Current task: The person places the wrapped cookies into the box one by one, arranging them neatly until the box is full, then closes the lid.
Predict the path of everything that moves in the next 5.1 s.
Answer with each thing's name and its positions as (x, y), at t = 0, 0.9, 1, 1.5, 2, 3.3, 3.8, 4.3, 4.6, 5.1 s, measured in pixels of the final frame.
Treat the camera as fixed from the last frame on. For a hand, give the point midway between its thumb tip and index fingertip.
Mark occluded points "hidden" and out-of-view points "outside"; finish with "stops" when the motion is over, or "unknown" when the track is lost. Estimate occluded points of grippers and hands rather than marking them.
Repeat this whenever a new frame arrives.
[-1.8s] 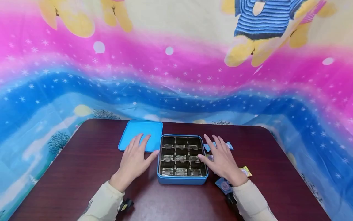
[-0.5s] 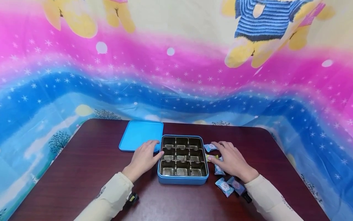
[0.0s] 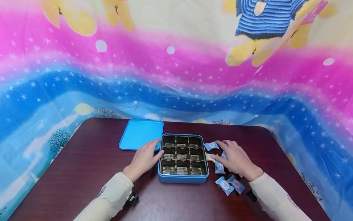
right hand: (217, 150) (223, 150) (223, 150) (225, 149) (228, 150) (234, 164) (234, 167) (235, 169) (234, 168) (236, 165)

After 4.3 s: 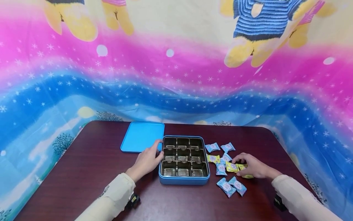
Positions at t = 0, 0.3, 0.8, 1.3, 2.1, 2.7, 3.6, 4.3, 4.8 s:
yellow wrapped cookie: (232, 167) (232, 167) (233, 164) (233, 160) (228, 156) (222, 158) (213, 162) (207, 164) (204, 167)
right hand: (236, 170) (236, 169) (237, 166) (238, 161) (233, 157) (227, 159) (217, 163) (211, 166) (207, 169)

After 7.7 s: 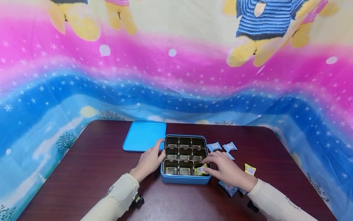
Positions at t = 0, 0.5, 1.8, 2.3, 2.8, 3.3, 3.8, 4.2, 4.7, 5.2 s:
right hand: (204, 167) (213, 162) (231, 159) (238, 160) (246, 165) (250, 169) (251, 171) (253, 172) stops

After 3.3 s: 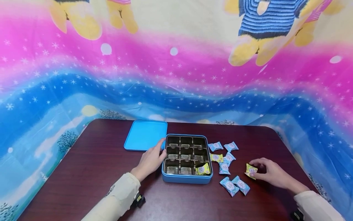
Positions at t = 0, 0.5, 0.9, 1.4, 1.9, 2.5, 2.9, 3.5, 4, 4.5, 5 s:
yellow wrapped cookie: (251, 171) (251, 171) (249, 172) (249, 173) (249, 173) (250, 173) (247, 170) (244, 166) (241, 164) (238, 163) (233, 163)
right hand: (252, 169) (253, 171) (254, 173) (255, 173) (254, 174) (256, 175) (253, 172) (250, 168) (247, 166) (244, 165) (240, 164)

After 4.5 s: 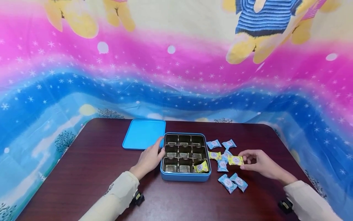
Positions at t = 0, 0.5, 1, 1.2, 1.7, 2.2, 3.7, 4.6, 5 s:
yellow wrapped cookie: (236, 160) (231, 160) (228, 159) (226, 159) (222, 158) (217, 158) (202, 163) (193, 164) (191, 164)
right hand: (242, 162) (237, 161) (233, 161) (232, 160) (228, 160) (223, 160) (208, 165) (198, 166) (196, 166)

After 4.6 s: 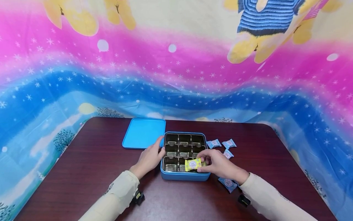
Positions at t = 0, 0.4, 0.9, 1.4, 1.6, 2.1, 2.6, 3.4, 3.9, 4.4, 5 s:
yellow wrapped cookie: (193, 164) (191, 164) (188, 164) stops
right hand: (199, 165) (196, 166) (194, 166) (191, 167) (191, 167) (191, 167) (191, 165) (194, 163) (198, 162) (203, 161) (210, 157)

